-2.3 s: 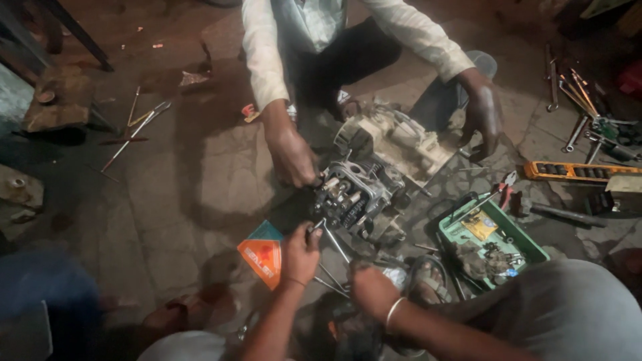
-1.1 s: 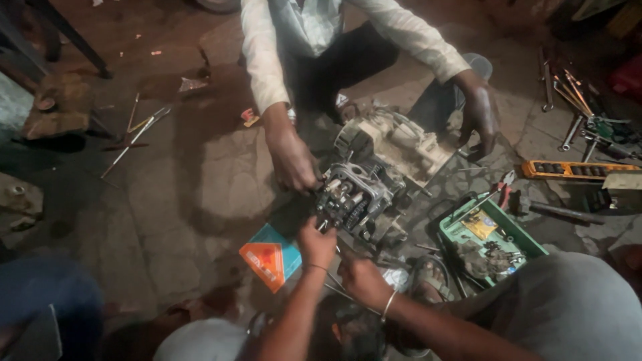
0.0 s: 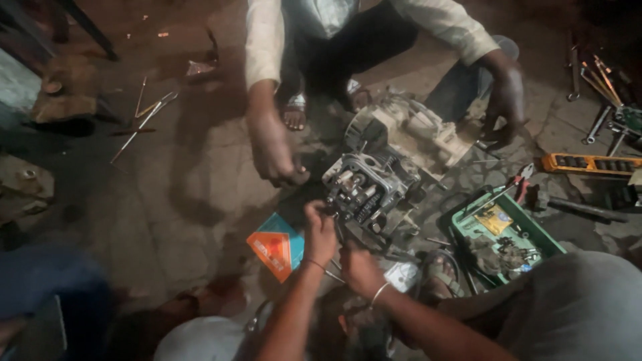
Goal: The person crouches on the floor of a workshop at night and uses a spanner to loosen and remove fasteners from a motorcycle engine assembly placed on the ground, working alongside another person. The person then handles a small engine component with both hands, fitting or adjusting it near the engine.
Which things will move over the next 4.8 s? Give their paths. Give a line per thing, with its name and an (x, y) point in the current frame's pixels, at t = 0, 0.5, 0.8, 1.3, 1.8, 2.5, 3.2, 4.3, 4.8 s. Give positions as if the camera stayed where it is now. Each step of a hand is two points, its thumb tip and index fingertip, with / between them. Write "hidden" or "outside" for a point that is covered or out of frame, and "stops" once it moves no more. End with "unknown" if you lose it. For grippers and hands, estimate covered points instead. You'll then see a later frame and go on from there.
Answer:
right hand: (344, 263)/(341, 259) (351, 255)/(355, 253) (350, 261)/(355, 248) (348, 268)/(355, 251) (354, 268)/(360, 249) (359, 260)/(361, 251) (346, 258)/(343, 254) (359, 257)/(363, 252) (348, 247)/(351, 244)

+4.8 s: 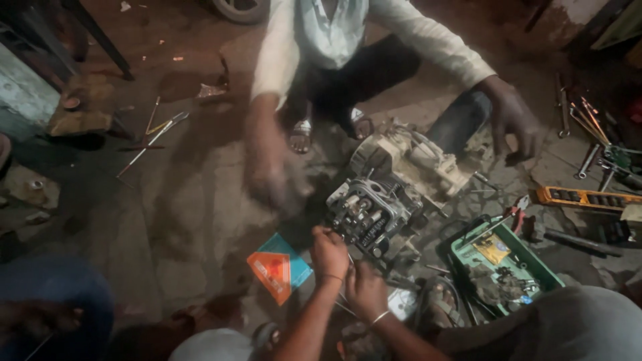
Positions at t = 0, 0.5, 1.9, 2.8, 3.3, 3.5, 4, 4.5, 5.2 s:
silver spanner: (350, 259) (352, 258) (351, 258) (345, 266) (371, 308) (362, 316) (364, 319) stops
small metal adjusting key: hidden hidden hidden (324, 242) (336, 233) (335, 233) hidden hidden hidden
left hand: (330, 231)/(328, 229) (330, 228)/(327, 228) (330, 231)/(327, 227) (331, 241)/(325, 244) (342, 234)/(336, 233) (339, 233)/(336, 230) (343, 237)/(338, 234) stops
right hand: (351, 269)/(354, 266) (359, 272)/(364, 272) (354, 269)/(359, 267) (344, 287)/(349, 286) (391, 335)/(381, 330) (383, 334)/(377, 327) (381, 339)/(377, 333) (379, 337)/(378, 332) (380, 342)/(384, 342)

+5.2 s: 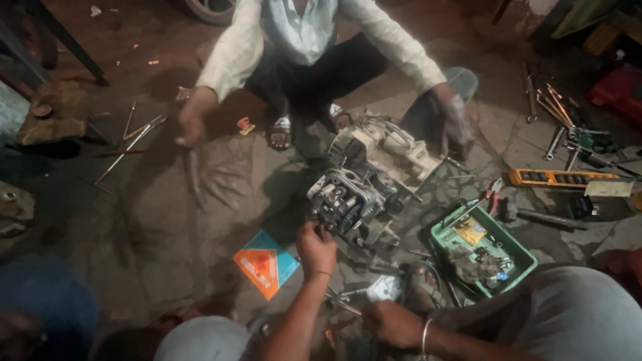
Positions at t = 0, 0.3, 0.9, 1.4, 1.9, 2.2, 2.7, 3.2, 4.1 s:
silver spanner: (350, 308) (350, 309) (352, 312) (350, 318) (351, 318) (353, 318) (353, 317) (350, 317) (330, 247)
left hand: (324, 228)/(320, 224) (324, 226)/(319, 221) (325, 227)/(321, 222) (328, 227)/(325, 223) (324, 231)/(322, 226) (325, 228)/(322, 224) (326, 229)/(323, 224) (325, 231)/(322, 226) (320, 231)/(311, 236)
right hand: (366, 323)/(370, 323) (367, 326)/(371, 324) (367, 325)/(370, 325) (362, 329)/(365, 327) (375, 337)/(371, 331) (370, 332)/(369, 328) (368, 333)/(369, 329) (366, 329)/(367, 328) (339, 257)/(341, 257)

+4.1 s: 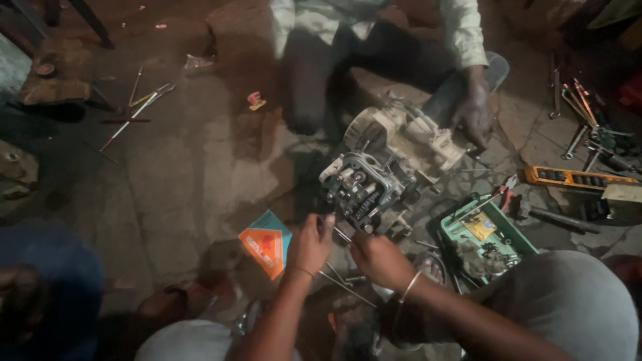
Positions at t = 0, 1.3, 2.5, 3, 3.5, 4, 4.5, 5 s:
silver spanner: (343, 236) (343, 229) (342, 226) (337, 224) (345, 227) (346, 225) (346, 221) (347, 219)

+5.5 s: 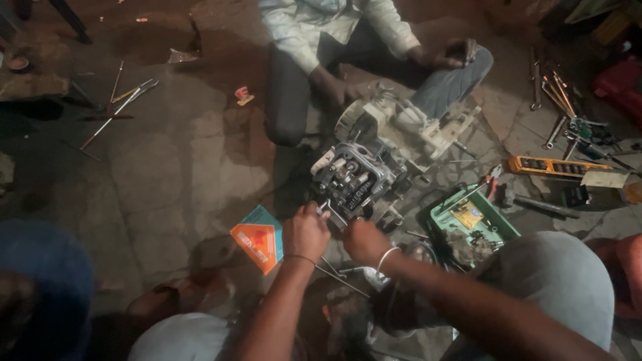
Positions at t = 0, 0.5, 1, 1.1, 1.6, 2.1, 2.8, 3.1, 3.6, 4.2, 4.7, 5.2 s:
silver spanner: (339, 218) (333, 223) (340, 226) (339, 227) (333, 228) (333, 227) (337, 222) (335, 224) (333, 225) (331, 241) (339, 280) (346, 274)
left hand: (324, 214)/(316, 213) (327, 211)/(319, 215) (329, 209)/(314, 216) (325, 208)/(313, 216) (318, 206)/(314, 217) (320, 203)/(315, 215) (319, 203)/(316, 216) (317, 203)/(316, 216) (318, 203)/(317, 216) (325, 213)/(316, 228) (338, 218)/(320, 204) (305, 198)/(302, 192)
right hand: (346, 237)/(349, 240) (333, 235)/(335, 234) (345, 242)/(350, 244) (347, 248)/(349, 245) (335, 237)/(337, 239) (334, 239)/(336, 243) (342, 237)/(341, 238) (337, 231)/(342, 234) (335, 231)/(340, 235) (334, 248)/(335, 252) (344, 297)/(347, 299) (343, 307)/(347, 308)

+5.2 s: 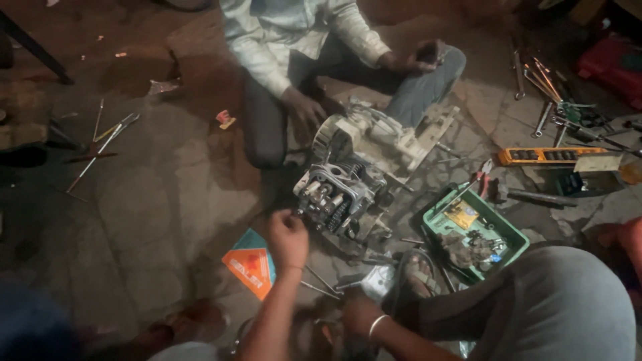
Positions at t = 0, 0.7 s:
left hand: (293, 217)/(289, 212) (316, 150)/(302, 141)
right hand: (347, 321)/(351, 320) (347, 256)/(345, 243)

